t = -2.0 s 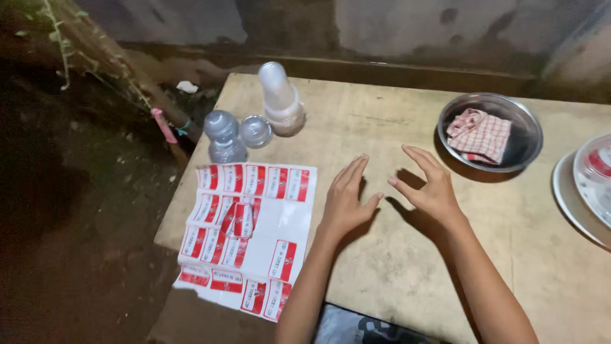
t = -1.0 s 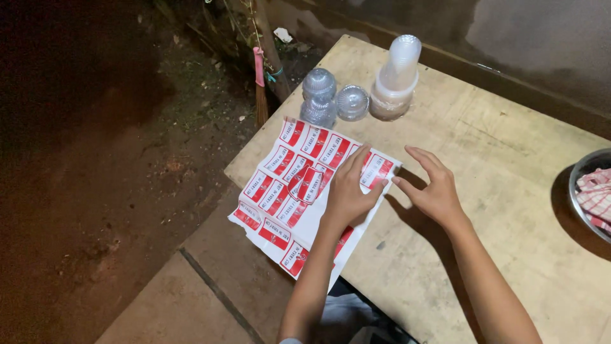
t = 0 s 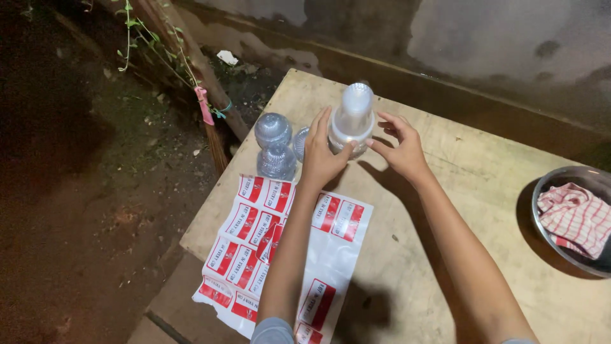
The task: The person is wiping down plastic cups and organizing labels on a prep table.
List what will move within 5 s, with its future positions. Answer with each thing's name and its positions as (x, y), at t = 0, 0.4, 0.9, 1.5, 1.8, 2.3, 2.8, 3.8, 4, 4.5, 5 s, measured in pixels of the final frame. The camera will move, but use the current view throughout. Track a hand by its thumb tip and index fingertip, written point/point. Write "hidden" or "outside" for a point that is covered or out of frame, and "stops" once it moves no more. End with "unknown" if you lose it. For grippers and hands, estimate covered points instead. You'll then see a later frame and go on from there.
clear plastic cup: (355, 107) (354, 108) (358, 105) (361, 105) (365, 116) (410, 166) (474, 242) (486, 274) (489, 275) (485, 271) (487, 263)
left hand: (353, 146)/(330, 109) (358, 134)/(338, 97) (362, 131)/(343, 95) (369, 129)/(345, 90) (376, 139)/(349, 94) (415, 196)/(398, 148) (474, 276)/(472, 224) (477, 303)/(482, 256) (482, 302)/(485, 257) (485, 297)/(484, 254) (489, 290)/(486, 248)
right hand: (366, 143)/(379, 112) (356, 137)/(369, 106) (360, 133)/(372, 104) (367, 129)/(380, 94) (373, 139)/(387, 107) (413, 193)/(430, 164) (471, 267)/(496, 244) (477, 298)/(509, 280) (480, 298)/(511, 280) (478, 295)/(504, 273) (480, 287)/(503, 266)

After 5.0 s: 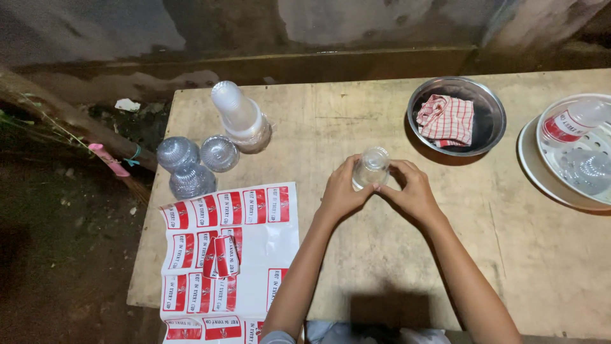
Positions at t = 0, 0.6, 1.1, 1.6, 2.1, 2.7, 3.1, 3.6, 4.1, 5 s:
left hand: (376, 187)/(363, 156) (378, 188)/(364, 155) (377, 188)/(361, 153) (378, 190)/(358, 148) (359, 193)/(336, 155) (280, 225)/(245, 198) (239, 261)/(197, 242) (270, 239)/(235, 213) (380, 210)/(362, 170) (476, 182)/(465, 138)
right hand: (377, 189)/(385, 164) (378, 189)/(386, 163) (379, 190)/(387, 160) (377, 187)/(395, 148) (368, 191)/(384, 153) (281, 223)/(274, 191) (238, 258)/(222, 229) (270, 237)/(262, 205) (383, 209)/(394, 179) (500, 182)/(526, 154)

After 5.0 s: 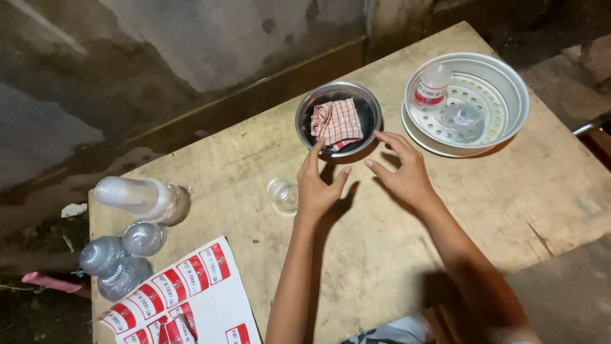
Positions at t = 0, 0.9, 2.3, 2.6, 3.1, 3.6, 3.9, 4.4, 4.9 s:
red and white checkered cloth: (336, 123) (336, 123) (339, 119) (338, 121) (348, 156) (336, 197) (326, 205) (309, 215) (312, 207)
left hand: (349, 170)/(324, 138) (333, 114)/(308, 94) (323, 116)/(322, 101) (326, 118)/(321, 103) (336, 163)/(327, 141) (327, 207)/(314, 186) (316, 216)/(304, 199) (296, 217)/(289, 206) (297, 213)/(282, 200)
right hand: (367, 164)/(373, 133) (343, 106)/(345, 82) (344, 114)/(350, 87) (345, 120)/(361, 88) (356, 155)/(363, 126) (344, 194)/(343, 167) (324, 214)/(327, 178) (297, 218)/(297, 192) (297, 204)/(298, 180)

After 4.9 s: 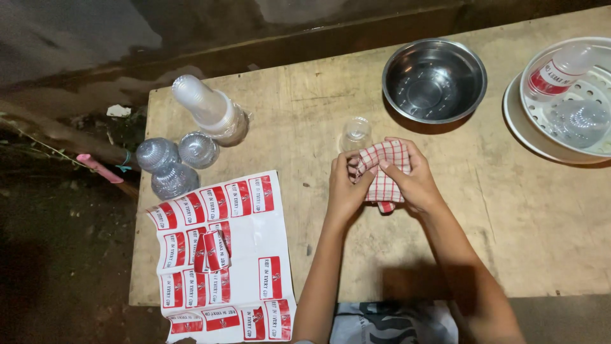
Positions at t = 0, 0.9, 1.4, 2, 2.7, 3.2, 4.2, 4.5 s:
clear plastic cup: (355, 136) (348, 141) (351, 148) (351, 147) (360, 152) (357, 150) (360, 148) (363, 148)
red and white checkered cloth: (382, 171) (385, 146) (380, 143) (373, 154) (387, 152) (387, 161) (388, 149) (394, 149)
left hand: (374, 172)/(359, 154) (355, 143)/(334, 120) (351, 142)/(338, 119) (344, 135)/(337, 115) (359, 140)/(353, 116) (350, 142)/(338, 128) (373, 151)/(346, 125) (375, 155)/(346, 125)
right hand: (377, 163)/(384, 137) (385, 140)/(392, 118) (374, 143)/(389, 115) (372, 157)/(365, 138) (386, 144)/(383, 128) (378, 157)/(372, 145) (382, 156)/(382, 127) (385, 154)/(387, 122)

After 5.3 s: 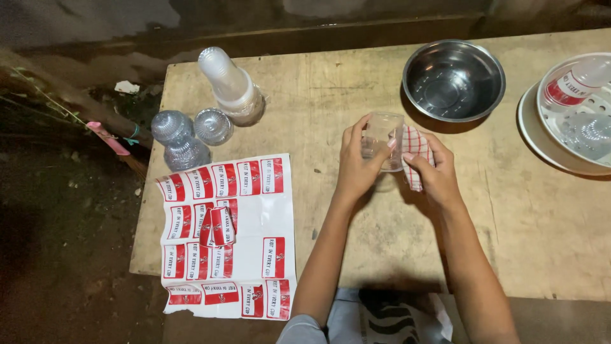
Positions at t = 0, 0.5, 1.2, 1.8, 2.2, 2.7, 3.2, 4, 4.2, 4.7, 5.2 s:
clear plastic cup: (383, 141) (385, 147) (374, 151) (387, 159) (374, 149) (375, 152) (377, 157) (379, 156) (378, 157) (371, 151) (380, 157)
red and white checkered cloth: (415, 155) (417, 148) (406, 161) (416, 149) (406, 161) (408, 162) (407, 151) (408, 151) (407, 153) (404, 168) (411, 153)
left hand: (396, 147)/(371, 118) (392, 152)/(370, 123) (384, 150)/(361, 120) (386, 156)/(374, 127) (374, 147)/(354, 120) (377, 153)/(362, 125) (383, 158)/(365, 130) (375, 159)/(364, 131) (371, 157)/(363, 130) (378, 152)/(356, 126) (387, 161)/(366, 131)
right hand: (407, 152)/(407, 134) (407, 146)/(411, 120) (392, 161)/(389, 139) (405, 145)/(407, 121) (396, 159)/(393, 140) (396, 161)/(394, 139) (397, 149)/(400, 125) (397, 148)/(400, 128) (396, 150)/(399, 129) (397, 163)/(392, 153) (404, 145)/(401, 126)

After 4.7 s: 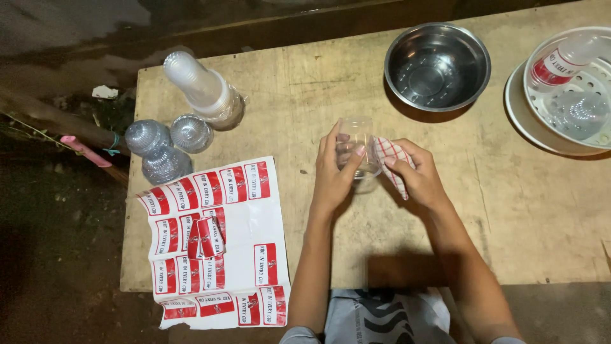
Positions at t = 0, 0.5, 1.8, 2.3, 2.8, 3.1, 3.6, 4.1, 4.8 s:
clear plastic cup: (358, 149) (368, 155) (371, 154) (374, 152) (364, 152) (363, 149) (372, 149) stops
red and white checkered cloth: (393, 163) (399, 149) (401, 145) (402, 139) (396, 152) (396, 158) (405, 149) (399, 148) (401, 156)
left hand: (364, 150)/(341, 123) (375, 159)/(351, 127) (371, 154)/(355, 126) (372, 153)/(357, 124) (370, 150)/(350, 124) (363, 145)/(343, 122) (369, 146)/(352, 125) (370, 145)/(356, 125) (374, 146)/(355, 122)
right hand: (386, 158)/(380, 149) (391, 141)/(387, 120) (393, 134)/(390, 119) (396, 132)/(394, 114) (384, 143)/(379, 129) (385, 153)/(379, 138) (394, 142)/(391, 124) (387, 141)/(387, 118) (390, 150)/(384, 136)

